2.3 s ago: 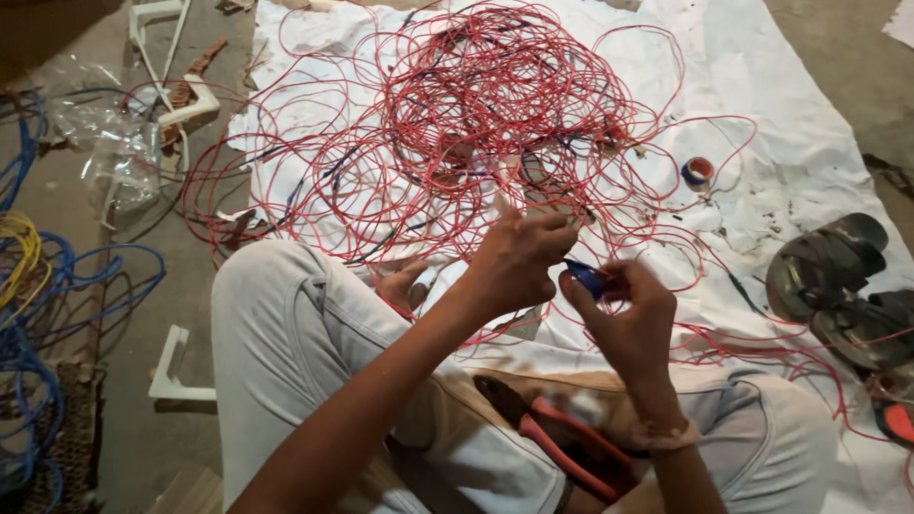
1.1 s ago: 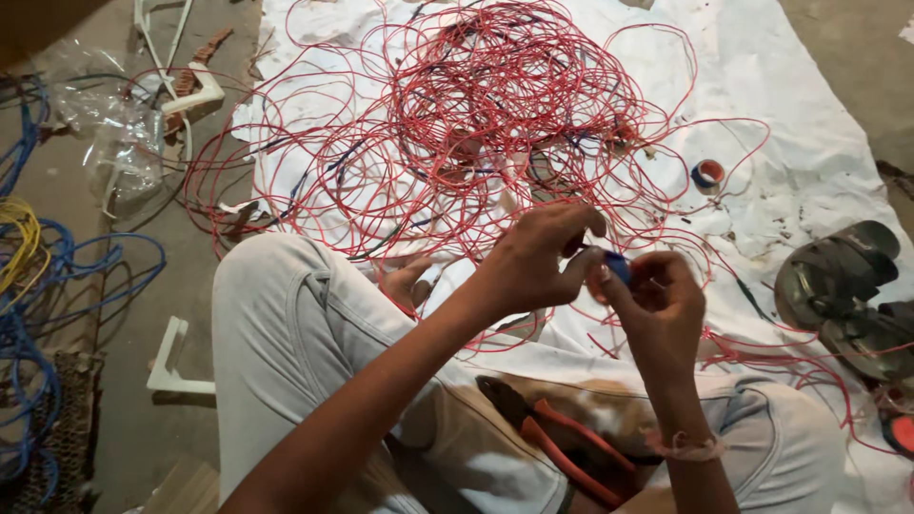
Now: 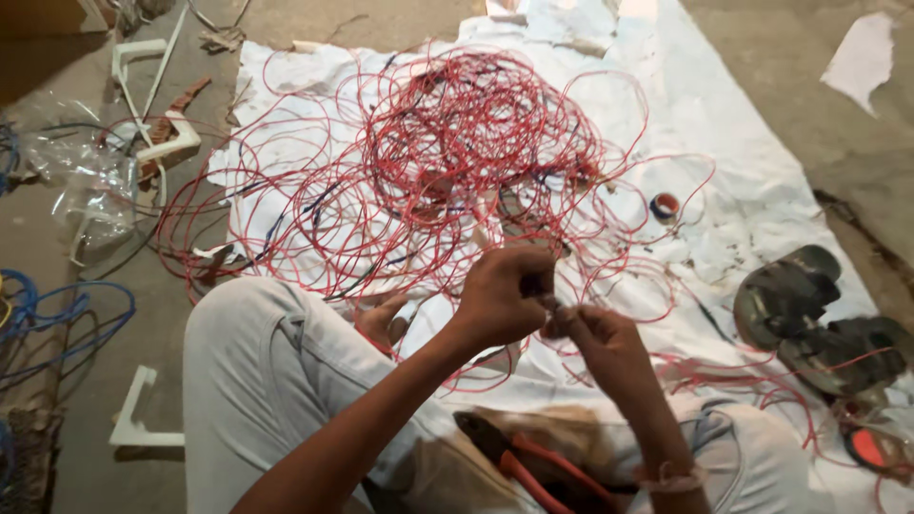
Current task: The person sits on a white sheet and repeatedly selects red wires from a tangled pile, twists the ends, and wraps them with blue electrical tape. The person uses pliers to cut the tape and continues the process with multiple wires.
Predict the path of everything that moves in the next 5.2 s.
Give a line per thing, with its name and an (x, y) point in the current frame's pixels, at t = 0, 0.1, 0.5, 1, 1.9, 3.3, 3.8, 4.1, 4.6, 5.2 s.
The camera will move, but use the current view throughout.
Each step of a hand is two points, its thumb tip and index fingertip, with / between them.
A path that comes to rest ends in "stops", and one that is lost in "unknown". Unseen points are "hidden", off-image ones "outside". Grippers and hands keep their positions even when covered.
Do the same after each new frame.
blue electrical tape roll: (558, 323) (561, 322) (562, 304) (561, 309) (577, 309) (551, 310) (559, 314) (533, 313) (557, 321) (524, 335)
red wire with spliced joint: (554, 303) (559, 294) (557, 274) (566, 288) (572, 285) (544, 286) (537, 296) (528, 299) (538, 299) (531, 311)
left hand: (548, 302)/(537, 291) (558, 293)/(546, 283) (561, 276)/(552, 270) (560, 279)/(559, 280) (562, 291)/(568, 273) (544, 286)/(533, 279) (526, 291)/(521, 285) (524, 301)/(511, 289) (537, 296)/(530, 297) (534, 299)/(513, 300)
right hand: (563, 309)/(548, 320) (582, 304)/(561, 320) (592, 293)/(603, 291) (571, 305)/(563, 309) (587, 296)/(584, 301) (567, 301)/(602, 309) (561, 314)/(550, 318) (529, 335)/(533, 321) (587, 296)/(543, 327) (535, 322)/(523, 331)

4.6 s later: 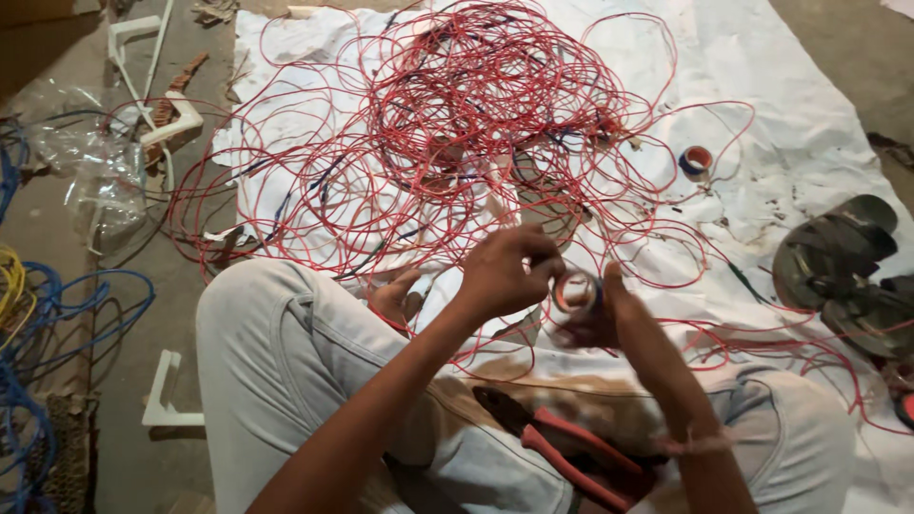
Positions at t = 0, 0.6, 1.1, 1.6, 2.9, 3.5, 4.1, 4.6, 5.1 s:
blue electrical tape roll: (578, 294) (543, 309) (525, 322) hidden (610, 312) (717, 303) (615, 304) (629, 314) hidden
red wire with spliced joint: (557, 271) (550, 284) (525, 292) (512, 221) (582, 288) (574, 281) (563, 283) (582, 280) (581, 287)
left hand: (557, 268)/(549, 269) (553, 271)/(530, 273) (527, 253)/(532, 258) (528, 213)/(512, 229) (568, 308)/(560, 314) (480, 276)/(490, 279) (510, 243)/(528, 245) (545, 285)/(554, 272) (569, 284)/(561, 277)
right hand: (610, 266)/(564, 301) (555, 296)/(542, 305) (524, 311)/(522, 320) (570, 373)/(543, 356) (626, 275)/(604, 279) (759, 269)/(740, 255) (588, 301)/(613, 275) (604, 286)/(611, 286) (596, 294)/(600, 288)

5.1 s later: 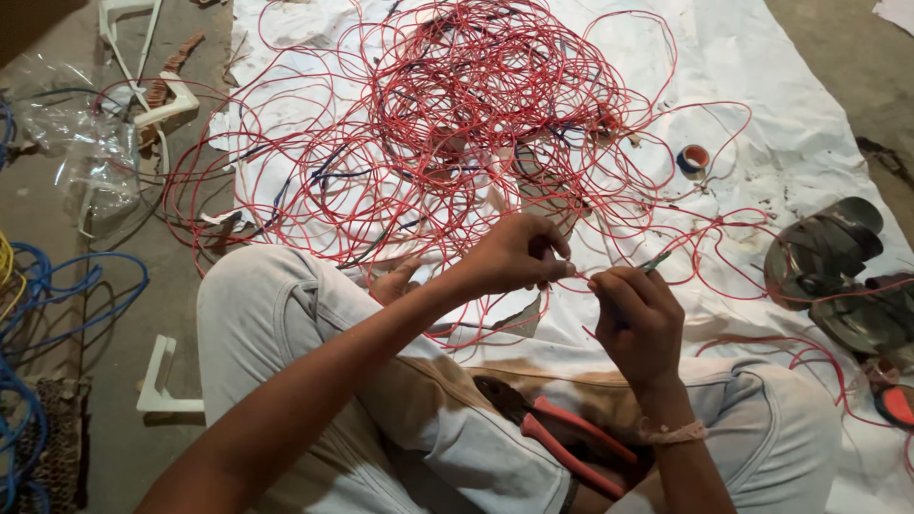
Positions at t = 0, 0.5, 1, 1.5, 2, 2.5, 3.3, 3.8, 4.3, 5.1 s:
blue electrical tape roll: hidden hidden hidden (606, 295) (575, 273) (574, 273) (574, 270) (562, 290) (572, 262) (567, 282)
red wire with spliced joint: (583, 277) (585, 277) (588, 275) (574, 274) (574, 259) (574, 259) (571, 255) (549, 261) (569, 244) (570, 266)
left hand: (571, 274)/(563, 267) (557, 273)/(565, 268) (559, 271)/(574, 265) (543, 253)/(548, 249) (563, 267)/(581, 232) (571, 267)/(577, 239) (575, 276)/(560, 236) (548, 232)/(542, 225) (569, 255)/(572, 242) (553, 275)/(555, 263)
right hand: (599, 284)/(602, 278) (599, 284)/(602, 278) (602, 277)/(607, 274) (600, 298)/(612, 259) (561, 294)/(566, 279) (558, 292)/(568, 279) (567, 291)/(570, 280) (568, 284)/(562, 290) (570, 283)/(571, 271) (554, 310)/(564, 286)

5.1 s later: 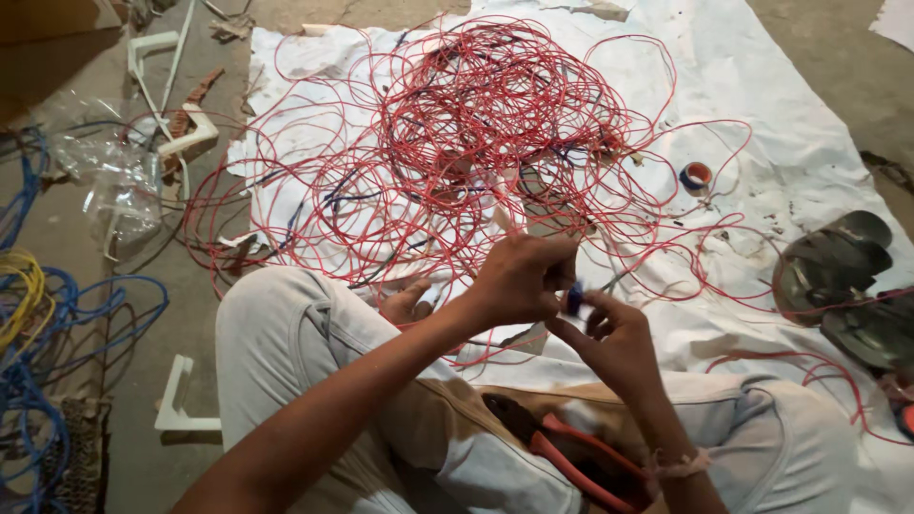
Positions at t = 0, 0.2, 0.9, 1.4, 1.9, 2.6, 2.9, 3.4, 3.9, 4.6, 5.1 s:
blue electrical tape roll: (573, 298) (595, 298) (588, 295) (599, 280) (602, 290) (576, 311) (593, 279) (582, 295) (611, 274) (603, 292) (598, 304)
red wire with spliced joint: (574, 283) (584, 282) (586, 273) (610, 294) (599, 275) (593, 288) (591, 293) (579, 281) (591, 284) (592, 260) (585, 274)
left hand: (558, 292)/(560, 279) (575, 285)/(574, 275) (578, 271)/(565, 275) (592, 298)/(578, 289) (593, 275)/(580, 273) (580, 294)/(572, 276) (585, 285)/(583, 261) (582, 264)/(561, 265) (591, 285)/(570, 276) (580, 250)/(566, 251) (581, 269)/(566, 264)
right hand: (560, 326)/(570, 302) (575, 302)/(584, 300) (593, 296)/(590, 289) (586, 327)/(599, 284) (601, 288)/(637, 298) (558, 332)/(566, 307) (588, 305)/(602, 310) (573, 302)/(571, 307) (586, 304)/(584, 299) (568, 298)/(588, 284) (631, 286)/(609, 309)

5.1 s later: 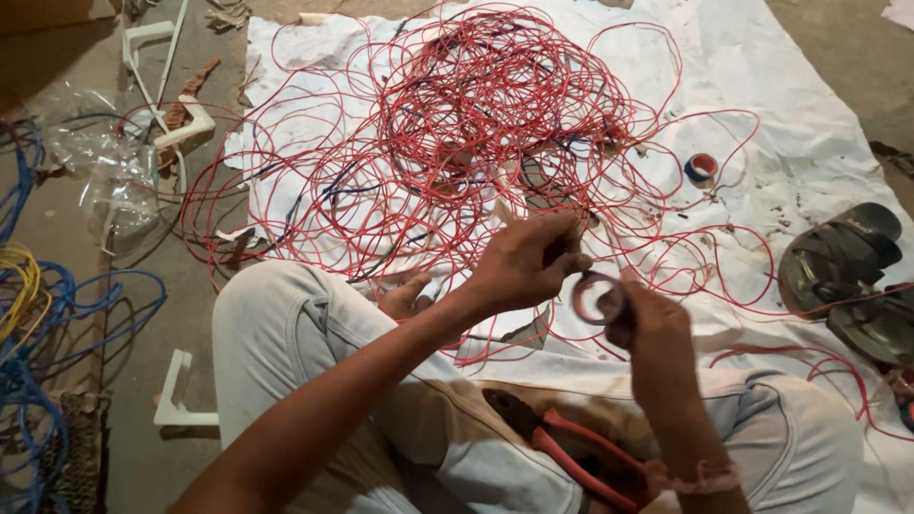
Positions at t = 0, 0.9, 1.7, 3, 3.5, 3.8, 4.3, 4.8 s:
blue electrical tape roll: (600, 298) (592, 286) (577, 300) (588, 302) (604, 299) (588, 252) (590, 313) (601, 266)
red wire with spliced joint: (587, 268) (586, 261) (578, 272) (597, 282) (619, 278) (612, 277) (584, 281) (616, 283)
left hand: (583, 263)/(568, 259) (582, 259)/(567, 254) (562, 283)/(562, 272) (604, 323)/(570, 306) (607, 329)/(604, 267) (607, 272)/(591, 281) (580, 283)/(572, 280) (602, 281)/(611, 276)
right hand: (634, 281)/(611, 304) (598, 284)/(594, 301) (606, 283)/(583, 292) (603, 293)/(603, 285) (619, 285)/(617, 282) (609, 285)/(607, 283) (614, 292)/(617, 270) (608, 290)/(615, 284)

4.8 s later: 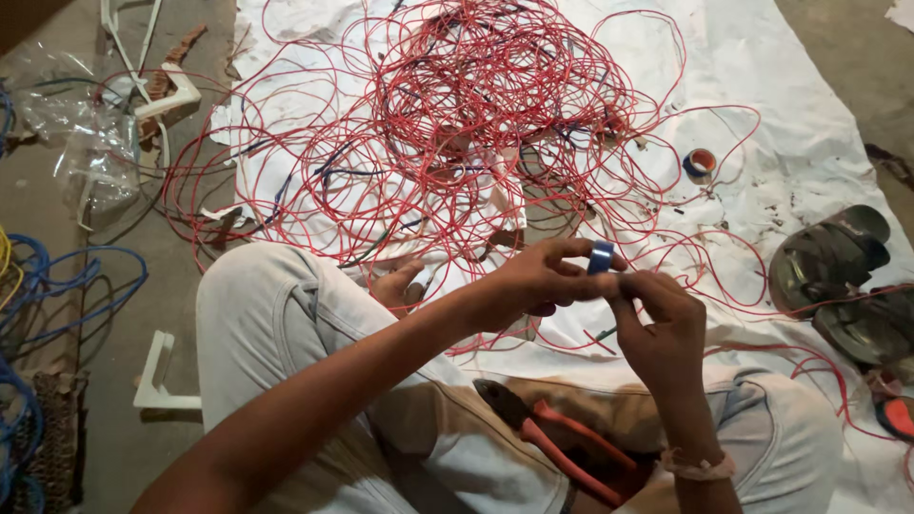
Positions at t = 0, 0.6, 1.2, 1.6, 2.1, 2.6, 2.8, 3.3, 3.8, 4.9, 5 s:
blue electrical tape roll: (600, 260) (563, 313) (584, 253) (571, 235) (593, 250) (591, 248) (573, 257) (583, 285) (556, 269) (567, 262) (567, 260)
red wire with spliced joint: (614, 277) (576, 286) (596, 278) (592, 290) (594, 283) (591, 282) (583, 282) (598, 285) (568, 291) (585, 284) (585, 284)
left hand: (601, 275)/(609, 270) (569, 280)/(548, 297) (609, 284)/(588, 277) (605, 250)/(558, 264) (577, 235)/(577, 260) (610, 271)/(582, 291) (590, 258)/(554, 281) (587, 246)/(572, 275) (582, 247)/(562, 271) (574, 233)/(567, 270) (578, 231)/(563, 274)
right hand: (605, 284)/(613, 278) (591, 298)/(587, 288) (592, 291)/(590, 286) (601, 304)/(603, 295) (605, 293)/(606, 284) (600, 301)/(591, 291) (586, 293)/(588, 287) (601, 299)/(596, 288) (585, 303)/(575, 291) (604, 302)/(596, 284) (601, 299)/(594, 283)

